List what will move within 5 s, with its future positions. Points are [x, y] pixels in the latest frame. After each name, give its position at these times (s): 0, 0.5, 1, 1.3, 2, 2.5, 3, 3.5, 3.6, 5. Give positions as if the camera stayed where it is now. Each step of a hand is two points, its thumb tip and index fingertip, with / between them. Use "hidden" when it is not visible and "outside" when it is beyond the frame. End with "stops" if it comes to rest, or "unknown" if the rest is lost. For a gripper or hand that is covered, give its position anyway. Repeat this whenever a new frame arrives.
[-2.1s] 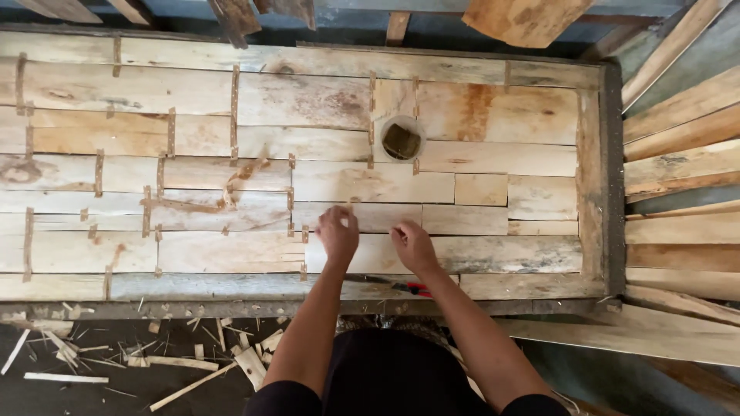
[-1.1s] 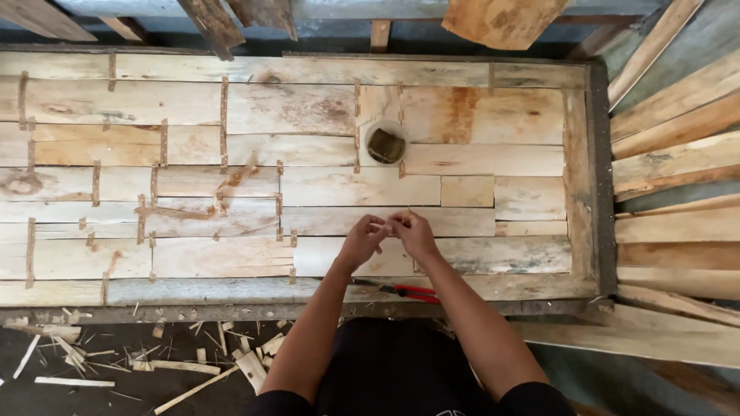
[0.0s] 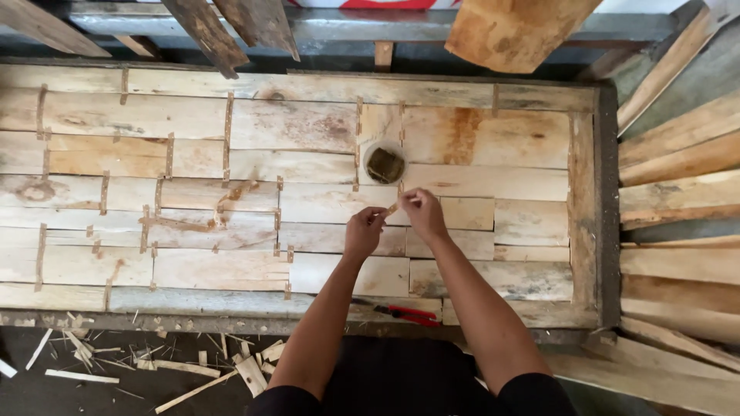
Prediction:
strip of brown paper tape: [392, 209] [390, 162] [377, 162] [375, 160] [387, 168] [385, 181] [385, 185] [396, 186] [403, 195] [416, 259]
left hand: [385, 214]/[387, 213] [382, 171]/[379, 186] [383, 168]/[375, 182] [382, 169]/[375, 181] [384, 173]/[376, 187] [384, 187]/[383, 203] [383, 195]/[381, 211] [392, 204]/[389, 213] [396, 215]/[394, 223] [414, 282]/[410, 285]
right hand: [401, 200]/[400, 198] [400, 149]/[402, 146] [387, 159]/[402, 133] [385, 164]/[402, 131] [388, 171]/[406, 133] [388, 171]/[409, 143] [386, 168]/[406, 144] [403, 163]/[424, 134] [411, 172]/[419, 165] [418, 236]/[422, 234]

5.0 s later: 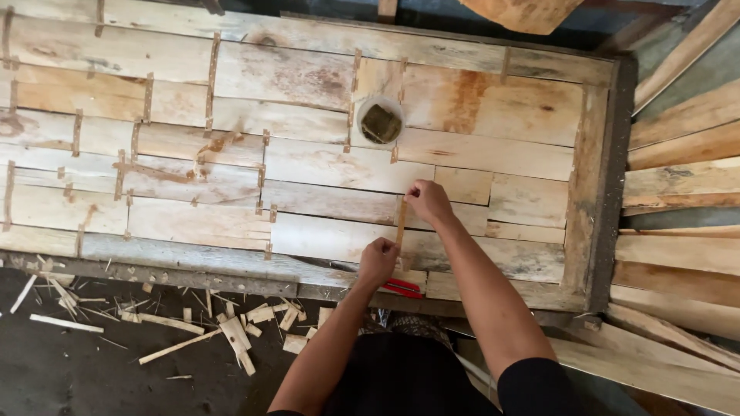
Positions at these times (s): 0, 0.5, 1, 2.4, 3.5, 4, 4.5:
left hand: [397, 245]/[393, 248] [397, 247]/[394, 250] [392, 239]/[390, 243] [392, 239]/[390, 243] [411, 231]/[405, 235] [417, 235]/[415, 234] [416, 259]/[412, 258]

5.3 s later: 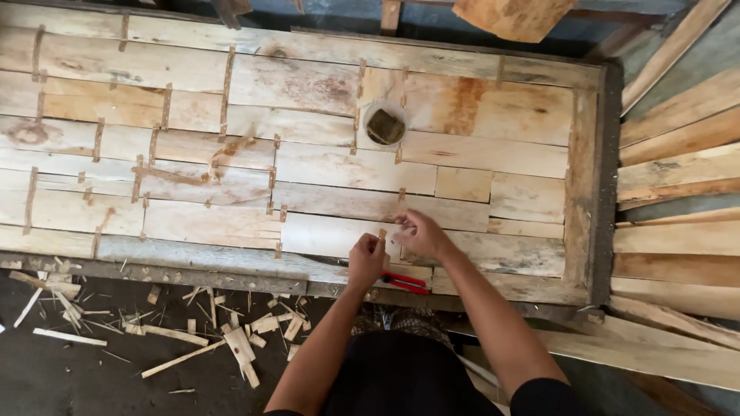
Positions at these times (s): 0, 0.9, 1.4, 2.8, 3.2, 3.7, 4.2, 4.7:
strip of brown paper tape: [383, 236] [415, 237] [414, 235] [441, 187] stops
left hand: [383, 239]/[379, 245] [411, 249]/[405, 252] [407, 245]/[401, 247] [438, 205]/[425, 183] [440, 199]/[429, 182] stops
right hand: [397, 234]/[395, 221] [423, 219]/[425, 217] [427, 217]/[425, 215] [444, 170]/[448, 168] [443, 167]/[447, 166] [444, 163]/[449, 162] [444, 162]/[448, 162] [443, 163]/[456, 156]

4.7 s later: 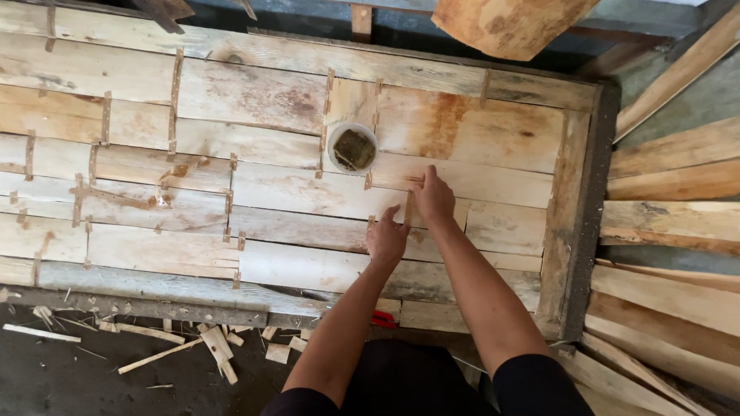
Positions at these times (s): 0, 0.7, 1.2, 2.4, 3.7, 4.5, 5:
strip of brown paper tape: [409, 210] [409, 211] [411, 216] [368, 237] [342, 136] [353, 142] [351, 177]
left hand: [409, 228]/[397, 207] [407, 228]/[394, 217] [434, 236]/[430, 238] [367, 241]/[366, 240] [348, 150]/[346, 159] [354, 153]/[351, 165] [343, 189]/[341, 199]
right hand: [411, 186]/[425, 179] [406, 196]/[424, 182] [407, 197]/[428, 181] [368, 236]/[372, 238] [349, 145]/[367, 134] [356, 144]/[383, 132] [357, 146]/[380, 140]

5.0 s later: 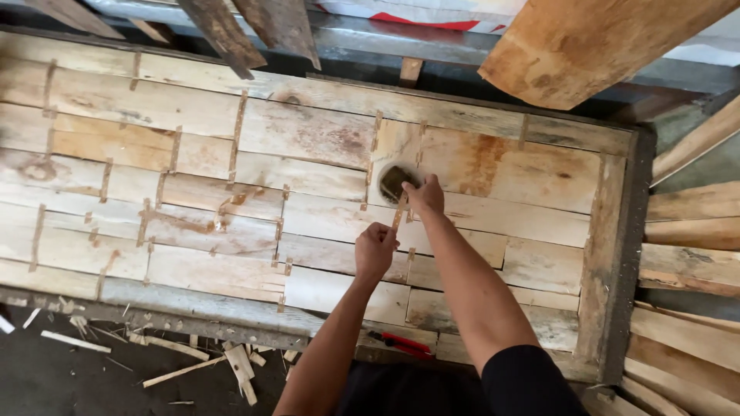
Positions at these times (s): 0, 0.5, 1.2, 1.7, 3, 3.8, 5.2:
strip of brown paper tape: [399, 215] [413, 229] [396, 314] [380, 326] [399, 324] [403, 324] [406, 313]
left hand: [395, 227]/[392, 235] [404, 251]/[401, 256] [399, 315]/[396, 316] [387, 337]/[381, 339] [395, 342]/[389, 343] [394, 350]/[389, 348] [397, 338]/[390, 336]
right hand: [403, 185]/[424, 181] [425, 195]/[436, 195] [415, 280]/[420, 276] [395, 319]/[402, 310] [404, 310]/[407, 307] [413, 301]/[416, 300] [413, 292]/[419, 292]

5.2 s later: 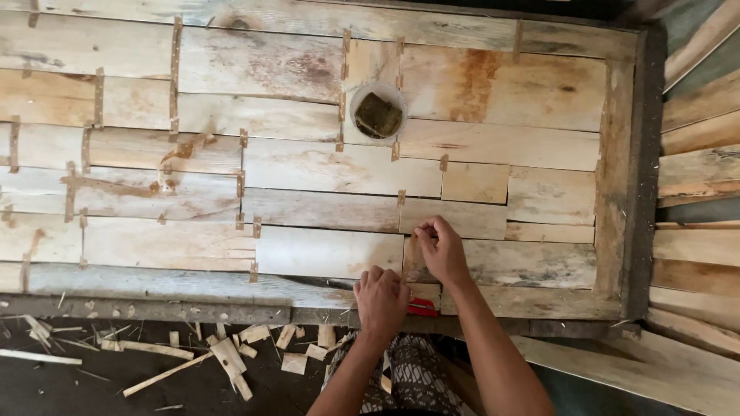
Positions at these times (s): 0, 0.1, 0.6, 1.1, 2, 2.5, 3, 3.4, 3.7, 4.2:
strip of brown paper tape: [412, 254] [411, 256] [412, 261] [401, 258] [399, 262] [399, 260] [398, 261] [402, 251] hidden hidden
left hand: [405, 284]/[397, 283] [406, 286]/[397, 284] [398, 282]/[393, 279] [397, 291]/[392, 294] [389, 290]/[388, 294] [389, 290]/[387, 295] [391, 289]/[388, 290] [409, 288]/[407, 283] [428, 288]/[423, 276] [405, 297]/[399, 291]
right hand: [418, 229]/[424, 230] [414, 232]/[419, 231] [410, 233]/[415, 231] [399, 233]/[408, 232] [398, 233]/[407, 232] [400, 227]/[413, 225] [394, 239]/[410, 221] [395, 239]/[410, 213] [397, 243]/[414, 212] [393, 239]/[406, 221]

